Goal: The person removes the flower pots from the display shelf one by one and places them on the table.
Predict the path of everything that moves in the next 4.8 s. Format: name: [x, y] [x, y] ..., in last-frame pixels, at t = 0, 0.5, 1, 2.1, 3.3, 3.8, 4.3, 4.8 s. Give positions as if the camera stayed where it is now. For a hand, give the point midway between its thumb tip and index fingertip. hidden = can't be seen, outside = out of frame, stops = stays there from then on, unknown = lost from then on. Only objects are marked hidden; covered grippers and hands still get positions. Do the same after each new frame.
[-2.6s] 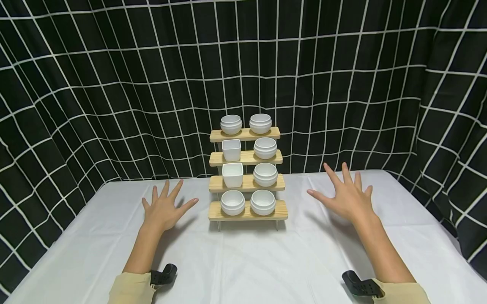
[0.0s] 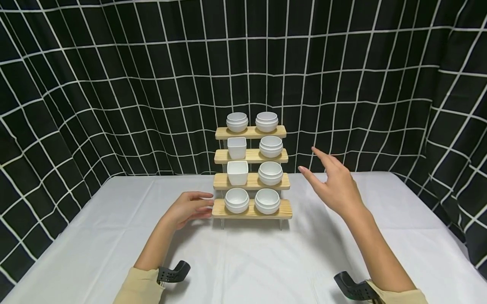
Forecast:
right hand: [311, 157] [309, 156] [303, 150] [285, 136] [262, 122] [257, 117] [249, 118] [248, 119]

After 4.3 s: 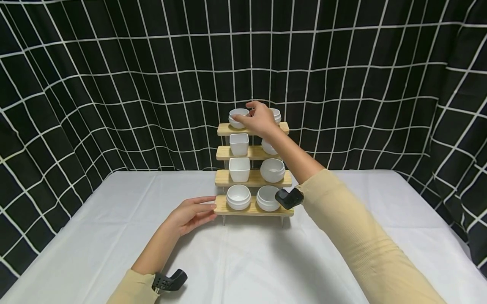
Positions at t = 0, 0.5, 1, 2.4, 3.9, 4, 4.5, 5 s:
round white ceramic flower pot: [239, 117] [239, 118] [239, 118] [239, 115] [248, 114] [248, 115] [251, 119] [256, 125]
right hand: [252, 115] [251, 116] [250, 117] [250, 114] [257, 113] [259, 114] [262, 117] [266, 123]

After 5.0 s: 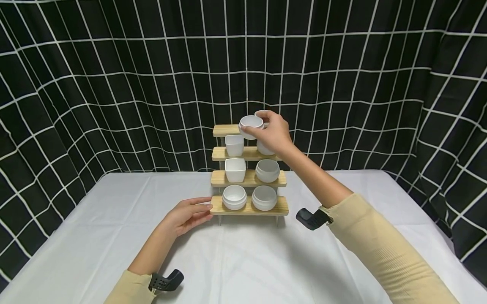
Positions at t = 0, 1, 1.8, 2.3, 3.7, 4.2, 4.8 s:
round white ceramic flower pot: [251, 127] [252, 138] [254, 155] [256, 167] [251, 195] [246, 203] [239, 213]
right hand: [261, 124] [261, 136] [264, 152] [264, 162] [260, 188] [256, 196] [249, 205]

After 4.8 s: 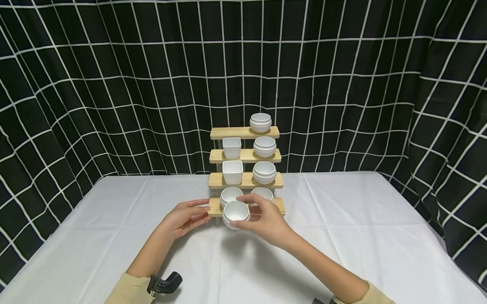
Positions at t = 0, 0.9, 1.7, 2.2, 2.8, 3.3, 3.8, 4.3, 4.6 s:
round white ceramic flower pot: [237, 215] [228, 232] [228, 239] stops
right hand: [246, 207] [239, 223] [239, 229] [238, 229] [239, 225] [240, 221] [244, 215] [248, 208] [253, 201]

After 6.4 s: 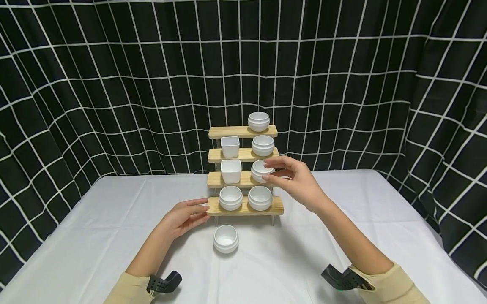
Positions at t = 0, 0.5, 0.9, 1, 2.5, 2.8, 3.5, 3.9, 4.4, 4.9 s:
right hand: [274, 169] [278, 159] [279, 151] [279, 148] [279, 128] [279, 124] [275, 119] [274, 115] [273, 114] [272, 118]

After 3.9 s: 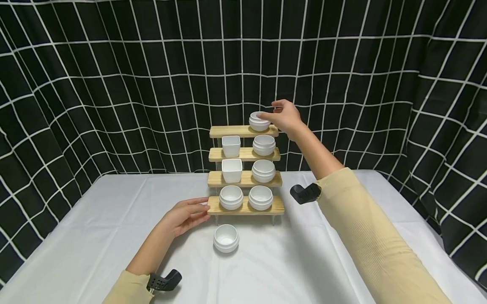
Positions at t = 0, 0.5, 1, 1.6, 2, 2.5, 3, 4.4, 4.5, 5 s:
round white ceramic flower pot: [259, 121] [259, 121] [259, 121] [259, 120] [260, 121] [259, 120] [260, 118] [268, 112] stops

